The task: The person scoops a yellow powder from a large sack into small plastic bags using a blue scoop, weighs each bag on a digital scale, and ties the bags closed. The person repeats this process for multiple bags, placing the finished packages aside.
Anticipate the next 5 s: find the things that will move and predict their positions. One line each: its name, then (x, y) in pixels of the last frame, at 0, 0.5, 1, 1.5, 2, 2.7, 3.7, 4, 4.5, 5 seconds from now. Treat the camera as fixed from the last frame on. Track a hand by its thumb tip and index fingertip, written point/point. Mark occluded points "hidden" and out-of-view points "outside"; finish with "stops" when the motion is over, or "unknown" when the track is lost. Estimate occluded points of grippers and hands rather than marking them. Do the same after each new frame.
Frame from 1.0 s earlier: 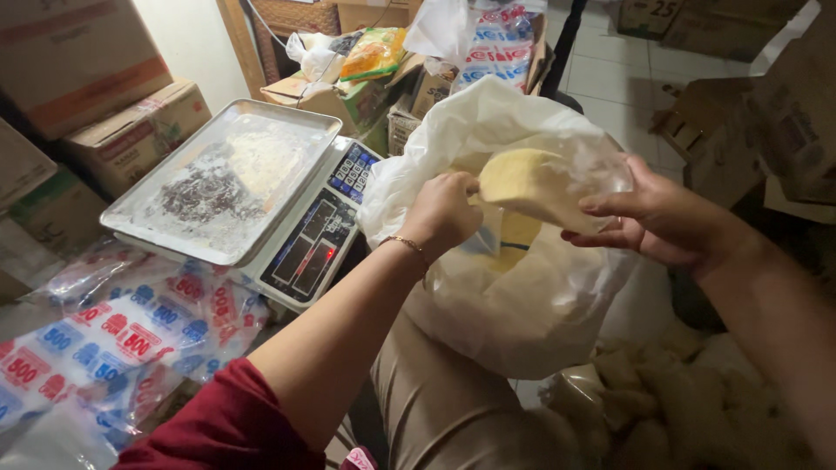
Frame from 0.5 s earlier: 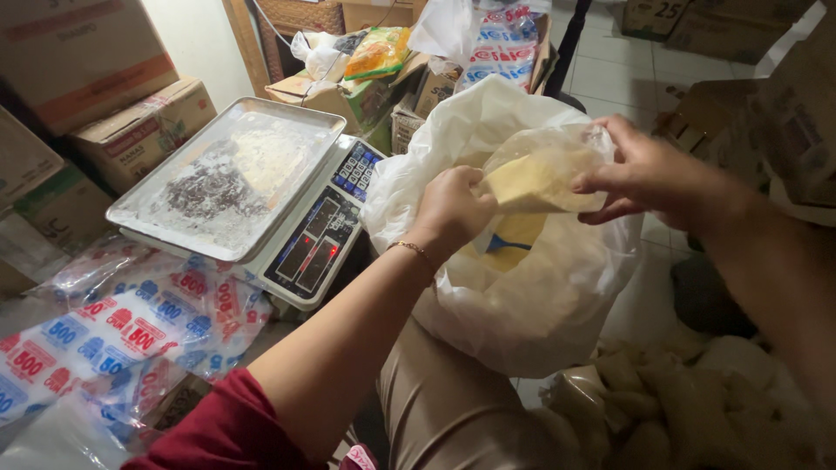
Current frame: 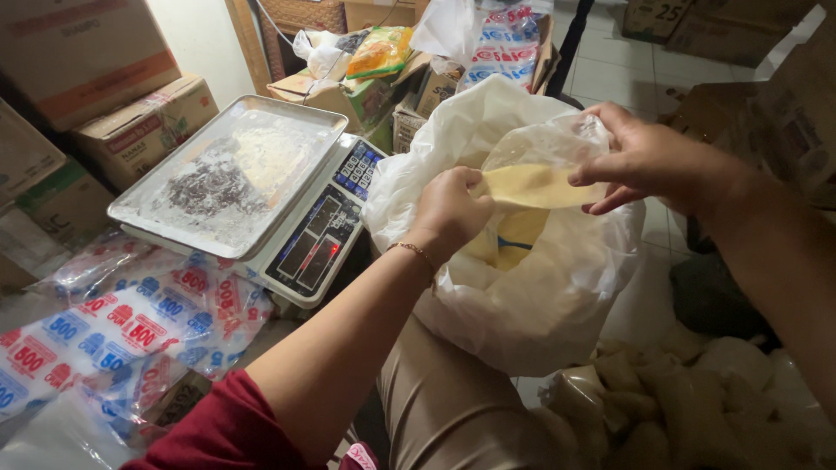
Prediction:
small clear plastic bag of yellow powder: (536, 180) (533, 173) (490, 209) (491, 215) (499, 196) (474, 178) (216, 169) (194, 169) (206, 185) (219, 193)
left hand: (490, 198)/(476, 177) (481, 198)/(471, 177) (477, 205)/(471, 181) (494, 204)/(486, 181) (465, 191)/(455, 176) (434, 179)/(455, 182) (243, 212)/(196, 163) (200, 208)/(178, 161) (198, 217)/(190, 176) (205, 217)/(175, 163)
right hand: (569, 175)/(572, 130) (582, 176)/(584, 136) (513, 197)/(503, 163) (505, 233)/(494, 206) (529, 137)/(536, 157) (522, 73)/(522, 95) (239, 113)/(240, 140) (229, 127)/(229, 148) (248, 159)/(248, 174) (271, 167)/(277, 168)

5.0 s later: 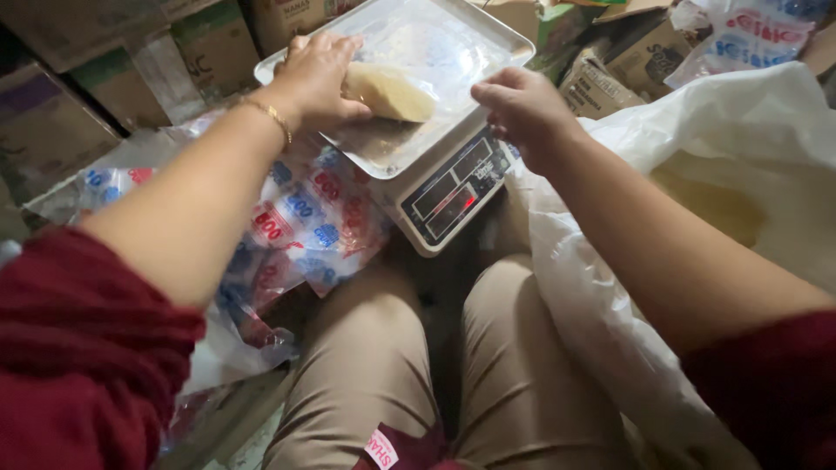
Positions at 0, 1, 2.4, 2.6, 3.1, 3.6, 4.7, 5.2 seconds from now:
blue plastic scoop: (676, 280) (676, 280) (662, 219) (653, 218) (726, 225) (659, 120) (528, 92) (820, 186)
clear plastic cup: hidden (646, 240) (624, 225) stops
left hand: (367, 115)/(359, 38) (575, 304)/(594, 236) (515, 313)/(521, 259) (512, 309)/(517, 255) (523, 310)/(526, 256) (519, 316)/(519, 261) (500, 315)/(495, 258) (508, 321)/(508, 269)
right hand: (475, 88)/(475, 91) (699, 260)/(692, 257) (691, 229)/(687, 233) (675, 231)/(667, 233) (763, 270)/(744, 266) (734, 162)/(705, 158) (582, 106)/(566, 108) outside

